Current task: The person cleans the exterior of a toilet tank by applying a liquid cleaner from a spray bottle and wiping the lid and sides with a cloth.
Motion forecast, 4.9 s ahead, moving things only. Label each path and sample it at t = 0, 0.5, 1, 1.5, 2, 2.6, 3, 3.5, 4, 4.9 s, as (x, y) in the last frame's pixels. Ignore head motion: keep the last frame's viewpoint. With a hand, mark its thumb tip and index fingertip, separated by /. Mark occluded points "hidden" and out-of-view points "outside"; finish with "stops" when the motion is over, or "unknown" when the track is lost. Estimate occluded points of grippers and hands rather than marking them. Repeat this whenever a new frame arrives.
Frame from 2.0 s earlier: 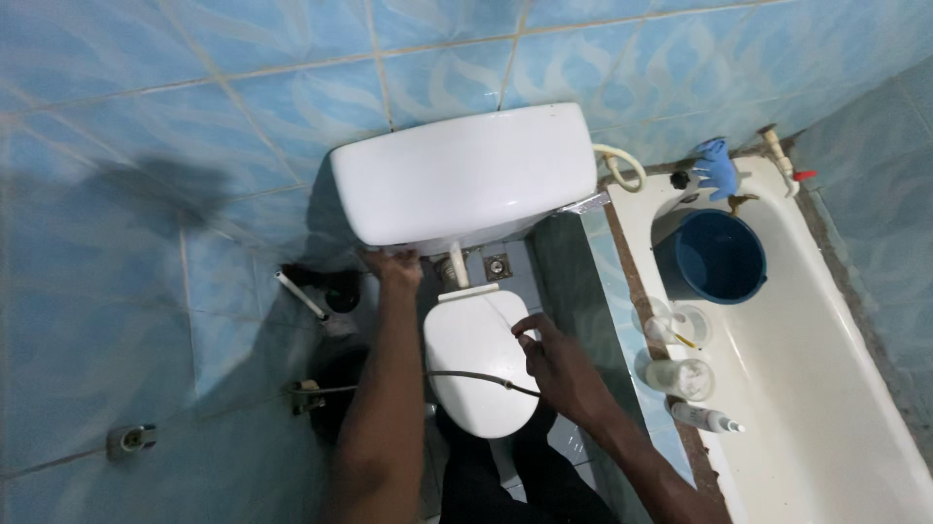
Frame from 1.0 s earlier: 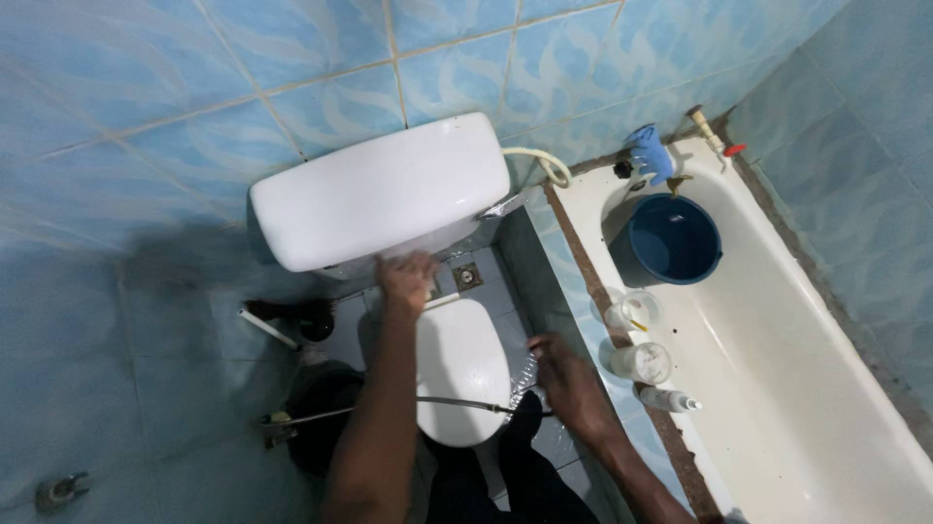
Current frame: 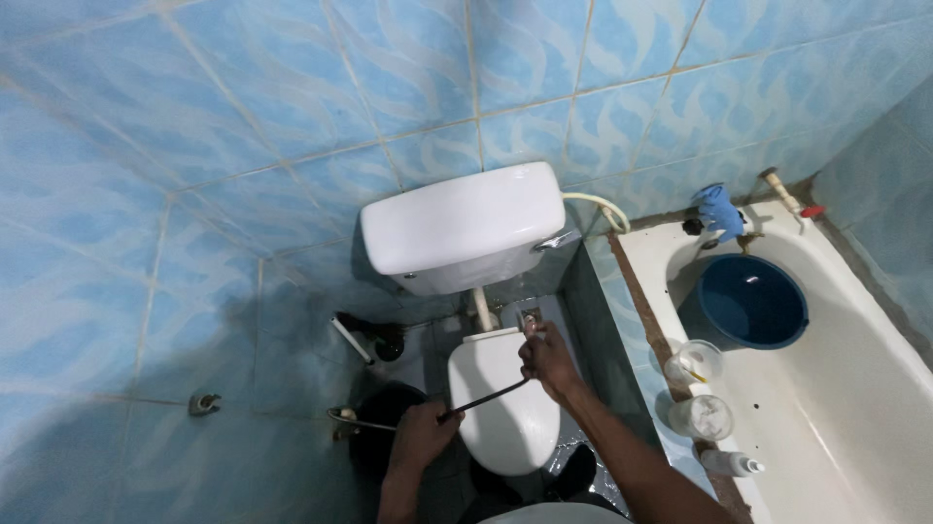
bidet sprayer with hose: (464, 409) (438, 416) (445, 437) (452, 479) outside outside outside outside outside (522, 378)
left hand: (461, 416)/(447, 424) (319, 442)/(294, 465) (330, 428)/(324, 450) (334, 453)/(326, 471) (388, 492)/(369, 515) (401, 509)/outside (398, 491)/(379, 516) (370, 485)/(358, 505) (389, 496)/(369, 523) (430, 417)/(412, 434)
right hand: (531, 338)/(530, 334) (547, 334)/(558, 346) (564, 361)/(563, 378) (580, 392)/(584, 412) (616, 451)/(618, 472) (641, 478)/(650, 505) (636, 483)/(640, 511) (632, 483)/(633, 509) (614, 498)/(615, 523) (603, 263)/(610, 274)

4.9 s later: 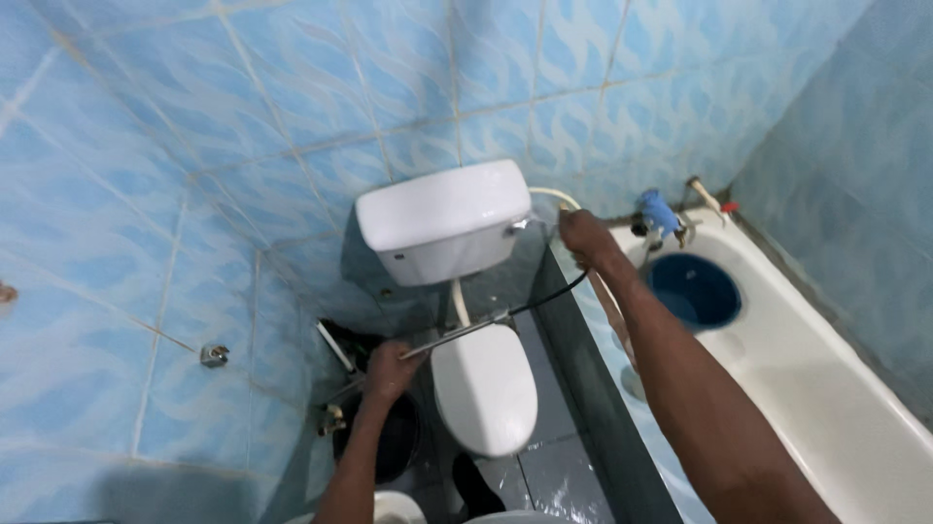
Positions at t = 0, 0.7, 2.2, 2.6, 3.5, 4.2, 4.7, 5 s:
bidet sprayer with hose: (501, 316) (492, 332) (274, 363) (274, 369) (287, 423) stops
white spray bottle: (688, 420) (688, 420) (688, 420) (688, 420) (688, 420) (688, 420) (702, 419) (709, 417)
left hand: (425, 352)/(408, 368) (408, 331)/(400, 338) (213, 363)/(228, 362) (205, 357)/(214, 353) (397, 342)/(393, 342) (620, 392)/(614, 397) (637, 407)/(631, 412) (626, 402)/(618, 408)
right hand: (563, 227)/(569, 238) (515, 236)/(516, 228) (235, 328)/(235, 333) (233, 339)/(233, 344) (515, 325)/(505, 325) (717, 481)/(702, 485) (701, 423)/(708, 417) (714, 420)/(719, 423)

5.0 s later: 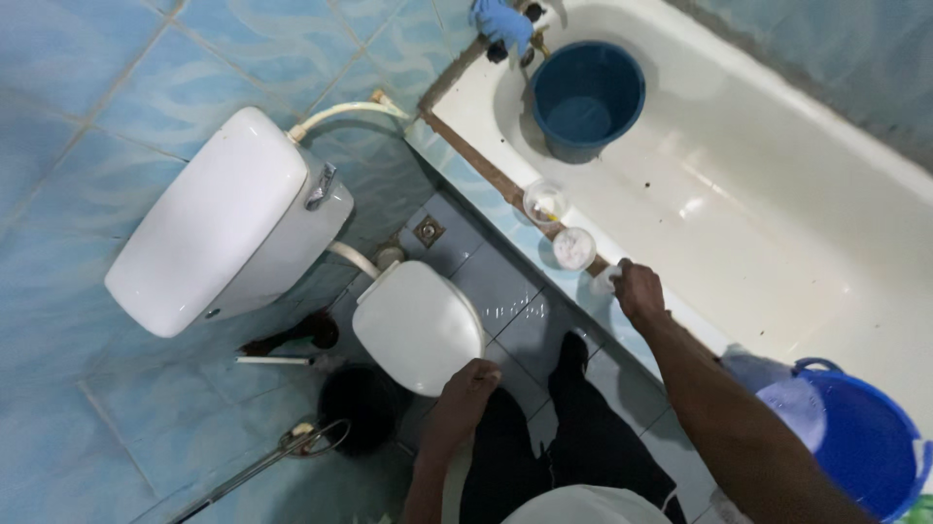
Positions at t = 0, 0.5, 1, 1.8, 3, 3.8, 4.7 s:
white spray bottle: (606, 279) (477, 358) (281, 411) (296, 327) (288, 346) (223, 407) (250, 387)
left hand: (497, 375)/(497, 371) (483, 419)/(465, 377) (334, 453)/(275, 405) (279, 401)/(230, 375) (249, 463)/(229, 450) (243, 445)/(224, 424) (239, 435)/(218, 414)
right hand: (612, 280)/(619, 278) (504, 320)/(494, 299) (257, 365)/(273, 288) (260, 300)/(247, 225) (267, 312)/(238, 241) (203, 377)/(167, 311) (241, 348)/(202, 279)

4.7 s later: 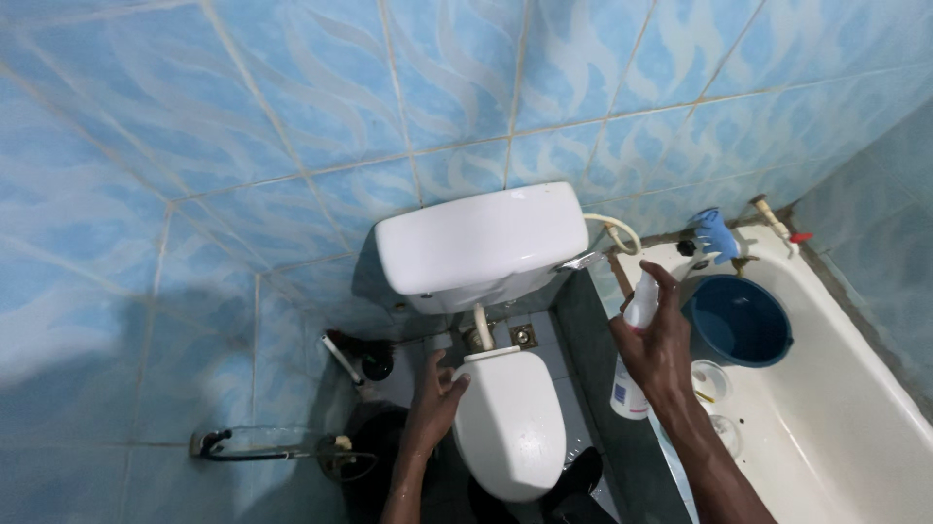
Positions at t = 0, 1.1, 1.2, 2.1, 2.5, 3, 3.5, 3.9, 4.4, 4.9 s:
white spray bottle: (636, 346) (699, 416) (705, 437) (729, 482) (746, 492) stops
crumpled white cloth: (725, 435) (725, 435) (725, 435) (725, 435) (709, 426) (746, 424) (782, 378) (512, 248) (492, 248) (466, 226)
left hand: (468, 378)/(441, 353) (680, 472)/(658, 415) (678, 485)/(664, 438) (659, 463)/(635, 427) (643, 469)/(619, 433) (659, 453)/(635, 420) (749, 434)/(721, 360) (505, 267)/(468, 240) (502, 271)/(491, 238) (475, 251)/(467, 215)
right hand: (619, 321)/(650, 269) (673, 405)/(698, 388) (687, 434)/(698, 413) (714, 488)/(731, 486) (691, 445)/(689, 433) (760, 441)/(745, 435) (780, 401)/(759, 398) (655, 343)/(641, 340) (573, 360)/(563, 362) (570, 367)/(559, 372)

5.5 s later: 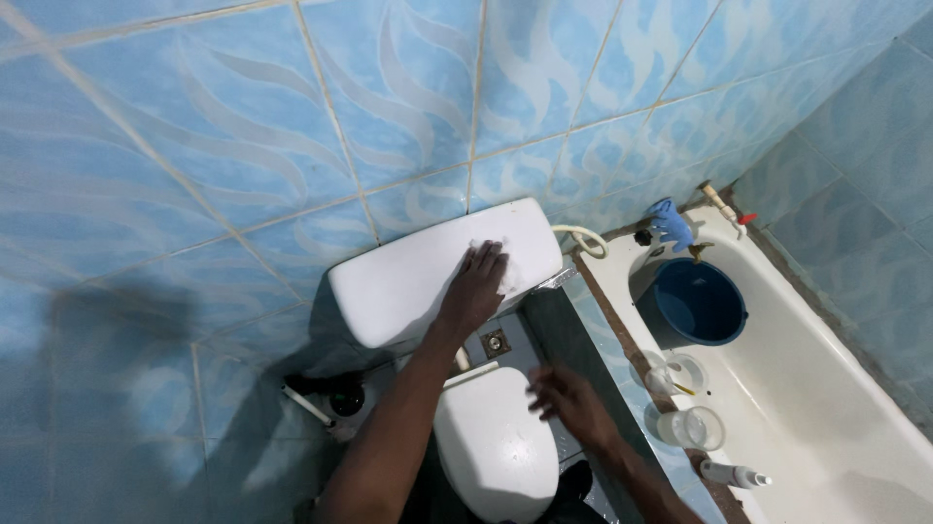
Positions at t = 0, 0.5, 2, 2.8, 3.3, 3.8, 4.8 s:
crumpled white cloth: (497, 266) (503, 269) (479, 281) (560, 242) (549, 220) (430, 270) (344, 299)
left hand: (500, 294)/(502, 258) (491, 310)/(459, 272) (457, 331)/(410, 257) (456, 334)/(414, 257) (459, 334)/(416, 258) (460, 329)/(407, 261) (424, 323)/(353, 316)
right hand: (542, 383)/(534, 377) (523, 281)/(530, 249) (483, 302)/(473, 271) (540, 250)/(544, 229) (535, 232)/(549, 212) (435, 302)/(425, 275) (363, 311)/(335, 296)

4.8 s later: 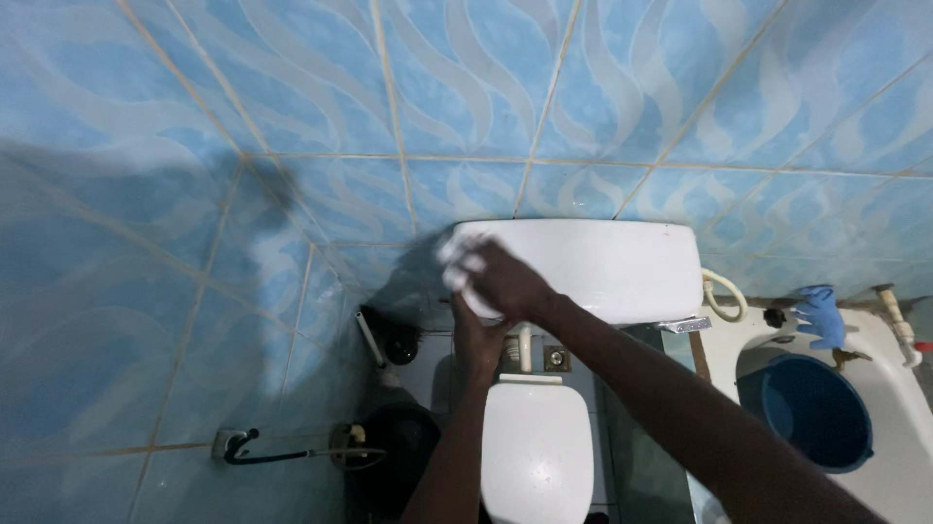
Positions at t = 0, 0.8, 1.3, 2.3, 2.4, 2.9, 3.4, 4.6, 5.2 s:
crumpled white cloth: (461, 261) (669, 277) (562, 293) (632, 240) (692, 240) (487, 276) (690, 245) (555, 234) (687, 271)
left hand: (524, 316)/(458, 279) (531, 321)/(460, 282) (518, 323)/(456, 282) (522, 318)/(455, 279) (523, 321)/(455, 282) (509, 334)/(459, 284) (521, 324)/(452, 282) stops
right hand: (473, 280)/(455, 255) (648, 294)/(670, 267) (562, 324)/(557, 288) (616, 262)/(623, 251) (672, 258)/(694, 236) (483, 311)/(477, 267) (658, 250)/(692, 233) (527, 257)/(543, 230) (659, 290)/(686, 265)

